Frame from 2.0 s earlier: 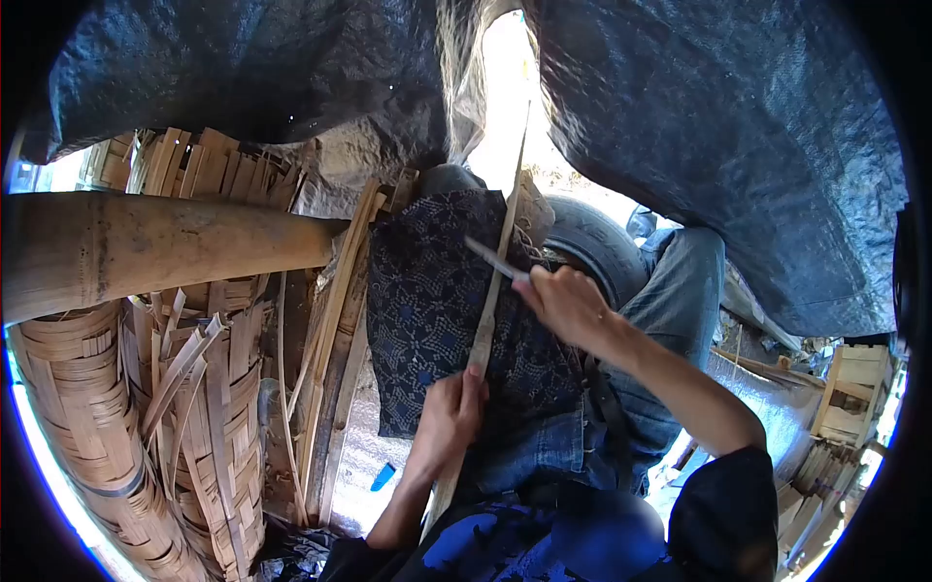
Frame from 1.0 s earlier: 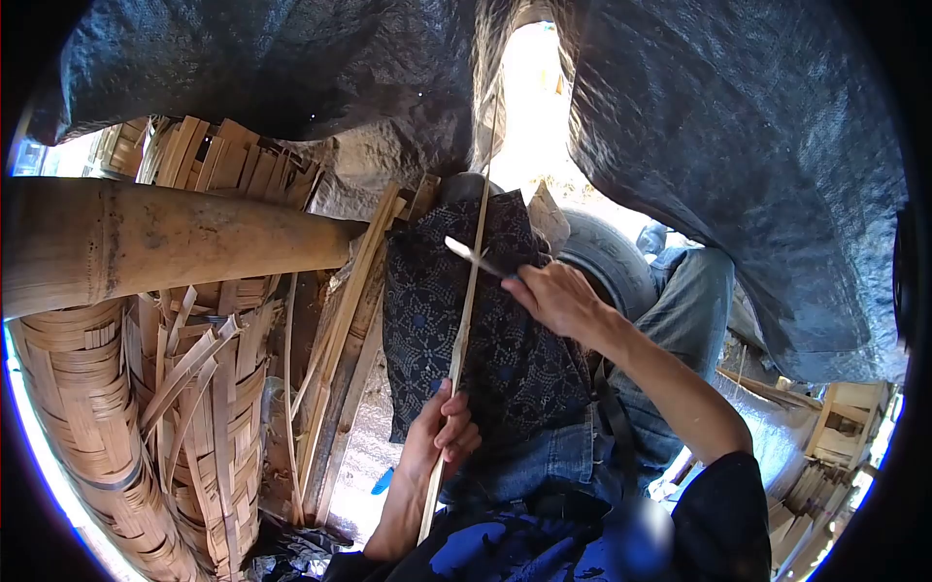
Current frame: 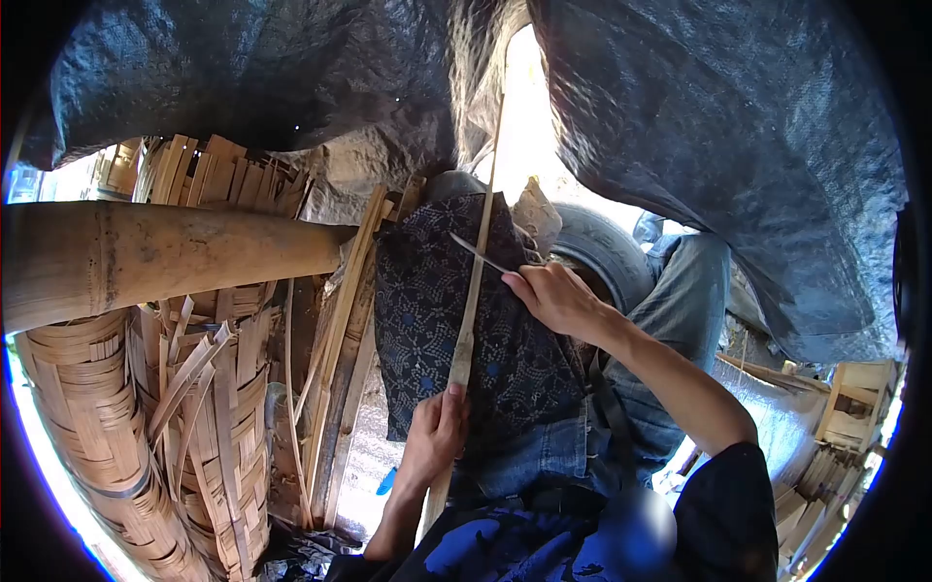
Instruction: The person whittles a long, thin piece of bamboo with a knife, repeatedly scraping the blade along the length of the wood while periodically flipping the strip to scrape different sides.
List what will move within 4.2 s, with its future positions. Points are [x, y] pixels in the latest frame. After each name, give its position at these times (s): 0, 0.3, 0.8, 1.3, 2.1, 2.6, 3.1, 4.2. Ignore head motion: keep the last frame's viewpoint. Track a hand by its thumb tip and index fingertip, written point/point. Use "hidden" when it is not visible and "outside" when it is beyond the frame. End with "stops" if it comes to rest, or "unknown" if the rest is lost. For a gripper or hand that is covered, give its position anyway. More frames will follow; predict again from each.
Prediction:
long thin bamboo strip: [467, 323] [464, 322] [466, 340] [477, 329] [478, 342] stops
small knife with blue handle: [499, 268] [491, 263] [516, 181] [508, 271] [511, 239] [511, 261] [499, 320] [505, 290]
left hand: [454, 384]/[463, 420] [449, 385]/[458, 422] [448, 407]/[459, 444] [461, 392]/[469, 429] [462, 404]/[469, 442] [457, 404]/[462, 433] [469, 398]/[459, 418] [470, 394]/[458, 414]
right hand: [509, 278]/[530, 292] [502, 273]/[527, 279] [520, 183]/[534, 215] [515, 280]/[542, 289] [514, 250]/[539, 266] [525, 270]/[547, 298] [501, 330]/[535, 337] [505, 301]/[540, 321]

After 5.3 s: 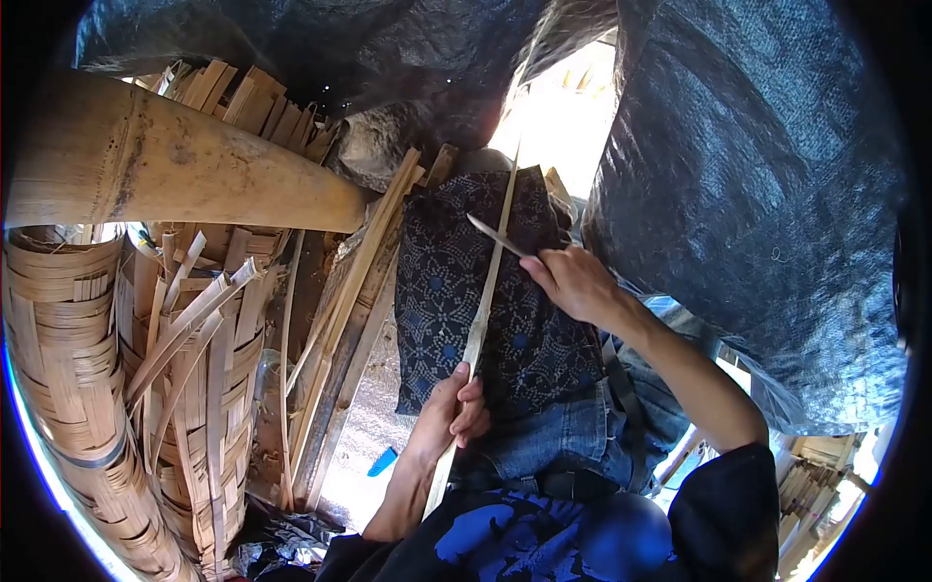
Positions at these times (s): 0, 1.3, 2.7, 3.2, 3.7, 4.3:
long thin bamboo strip: [485, 306] [484, 342] [510, 310] stops
small knife with blue handle: [515, 249] [546, 194] [540, 309] [524, 308] [529, 318] [534, 255]
left hand: [456, 361]/[462, 401] [465, 405]/[468, 446] [496, 370]/[481, 395] [479, 362]/[489, 397] [498, 367]/[492, 395] [500, 367]/[490, 397]
right hand: [524, 263]/[550, 277] [547, 187]/[566, 219] [548, 322]/[572, 334] [535, 320]/[556, 327] [536, 332]/[564, 343] [544, 265]/[565, 289]

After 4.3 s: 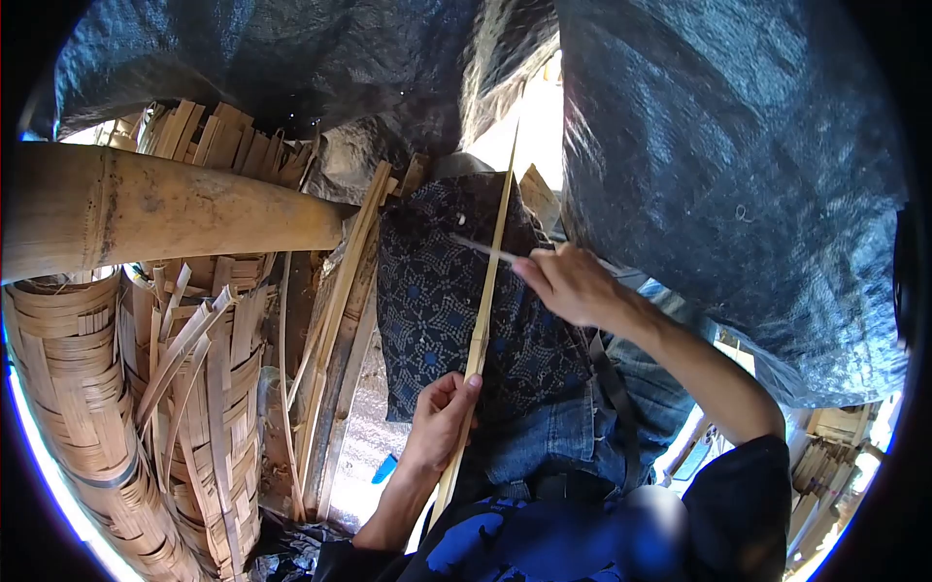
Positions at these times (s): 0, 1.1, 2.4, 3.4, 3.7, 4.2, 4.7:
small knife with blue handle: [507, 256] [512, 308] [539, 190] [501, 308] [502, 236] [513, 294] [505, 254]
left hand: [477, 372]/[471, 401] [472, 370]/[472, 399] [448, 380]/[460, 413] [452, 363]/[463, 405] [448, 371]/[459, 414] [438, 371]/[436, 404] [442, 383]/[442, 411]
right hand: [517, 266]/[542, 288] [530, 312]/[550, 328] [533, 194]/[549, 231] [509, 322]/[541, 320] [510, 249]/[533, 266] [522, 307]/[550, 308] [512, 269]/[539, 275]

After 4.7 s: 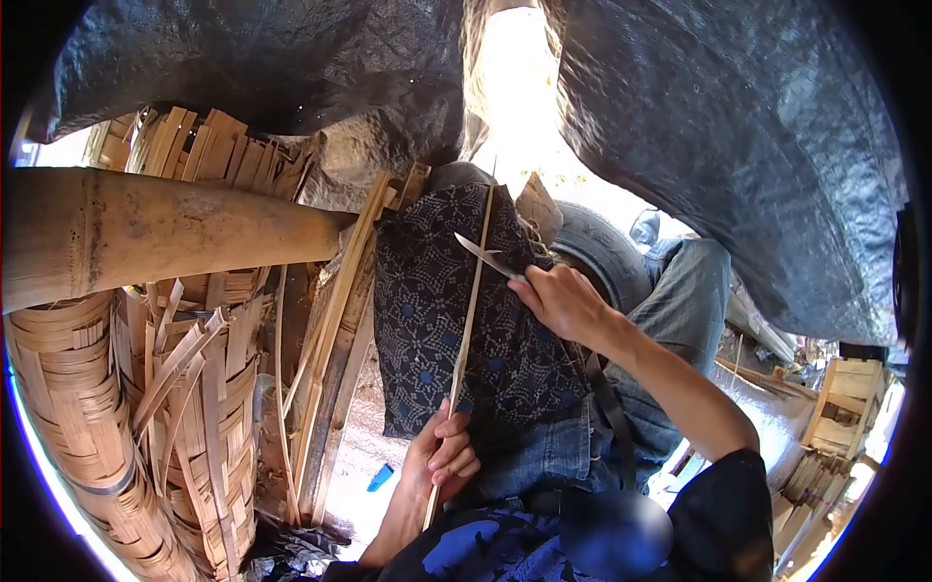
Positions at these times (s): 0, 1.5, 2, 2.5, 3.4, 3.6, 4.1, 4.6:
long thin bamboo strip: [466, 338] [473, 315] [468, 317] [463, 322] [463, 321] [464, 320] [468, 332] [471, 331]
small knife with blue handle: [505, 271] [497, 320] [502, 289] [497, 327] [494, 319] [487, 313] [520, 181] [503, 264]
left hand: [439, 403]/[439, 432] [441, 370]/[449, 412] [441, 376]/[445, 409] [439, 373]/[441, 403] [440, 376]/[440, 404] [441, 376]/[441, 405] [441, 395]/[438, 425] [445, 392]/[441, 425]
right hand: [513, 286]/[540, 293] [509, 334]/[539, 336] [518, 294]/[541, 310] [504, 340]/[538, 344] [498, 330]/[529, 336] [496, 325]/[525, 333] [523, 185]/[539, 219] [512, 278]/[539, 295]

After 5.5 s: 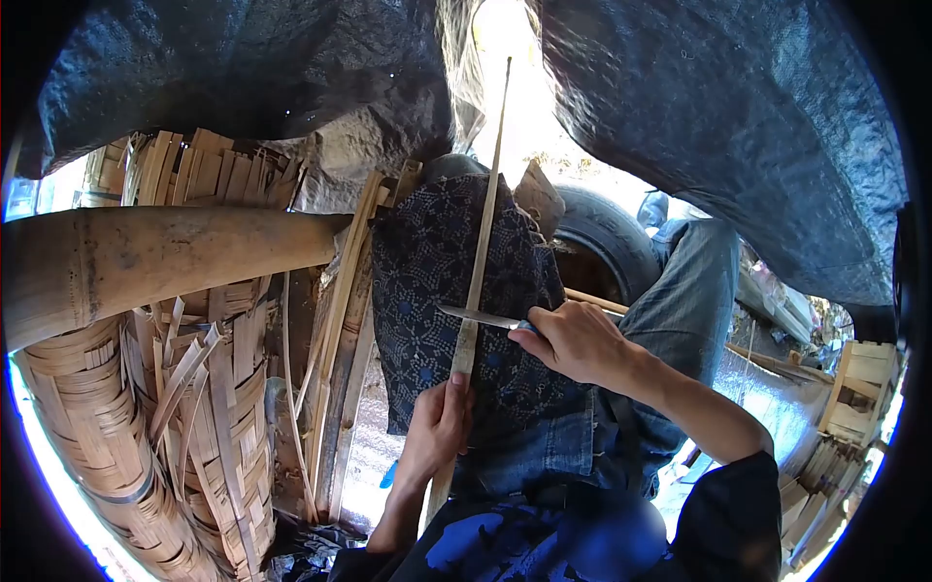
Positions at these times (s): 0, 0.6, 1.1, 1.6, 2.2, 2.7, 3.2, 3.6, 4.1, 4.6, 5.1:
long thin bamboo strip: [470, 314] [473, 319] [461, 319] [475, 319] [478, 317] [494, 319] [494, 323] [498, 324] [496, 315] [488, 322] [468, 316]
small knife with blue handle: [505, 323] [508, 254] [507, 325] [511, 330] [511, 329] [517, 325] [521, 322] [522, 246] [545, 208] [540, 174] [503, 310]
left hand: [456, 373]/[467, 412] [458, 380]/[471, 413] [446, 381]/[467, 405] [457, 377]/[475, 403] [467, 375]/[478, 405] [479, 378]/[489, 403] [484, 379]/[487, 402] [486, 385]/[489, 402] [480, 380]/[488, 408] [471, 386]/[482, 411] [457, 377]/[478, 403]
right hand: [513, 333]/[549, 339] [526, 269]/[550, 292] [519, 341]/[548, 348] [522, 341]/[556, 354] [520, 343]/[559, 351] [529, 336]/[563, 352] [525, 333]/[566, 348] [531, 263]/[558, 277] [551, 220]/[572, 249] [544, 166]/[562, 195] [516, 319]/[547, 332]

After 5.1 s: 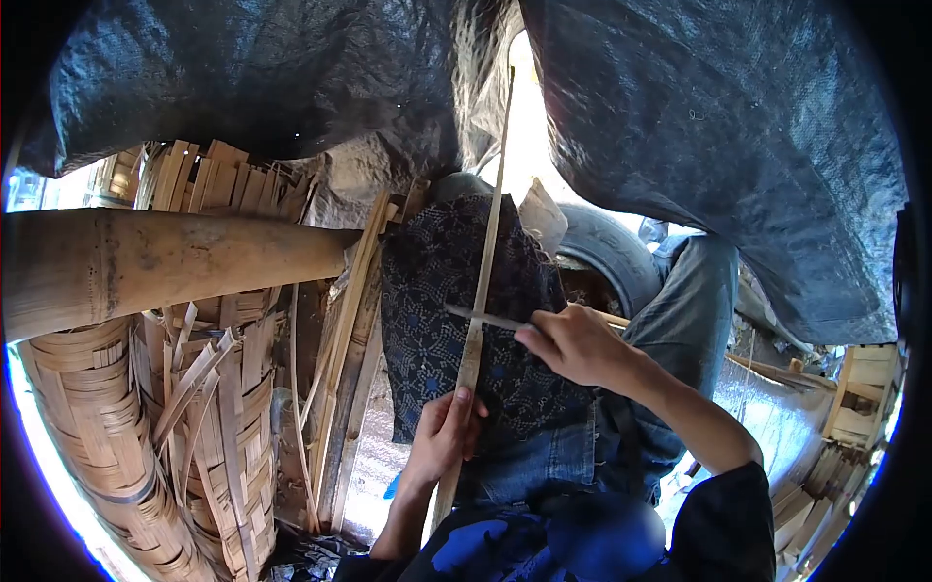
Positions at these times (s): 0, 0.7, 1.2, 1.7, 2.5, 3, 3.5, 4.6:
long thin bamboo strip: [475, 329] [485, 335] [474, 329] [466, 329] [461, 329] [464, 337] [459, 346] [472, 350]
small knife with blue handle: [508, 323] [503, 279] [511, 334] [501, 328] [496, 325] [502, 273] [487, 292] [521, 223]
left hand: [463, 387]/[483, 413] [476, 394]/[481, 420] [459, 383]/[470, 418] [453, 385]/[467, 419] [443, 384]/[453, 419] [440, 395]/[448, 429] [438, 401]/[438, 427] [453, 409]/[460, 443]
right hand: [521, 331]/[550, 344] [510, 289]/[543, 306] [524, 348]/[551, 350] [507, 340]/[542, 334] [502, 339]/[533, 338] [514, 285]/[542, 299] [497, 308]/[532, 320] [528, 235]/[553, 258]

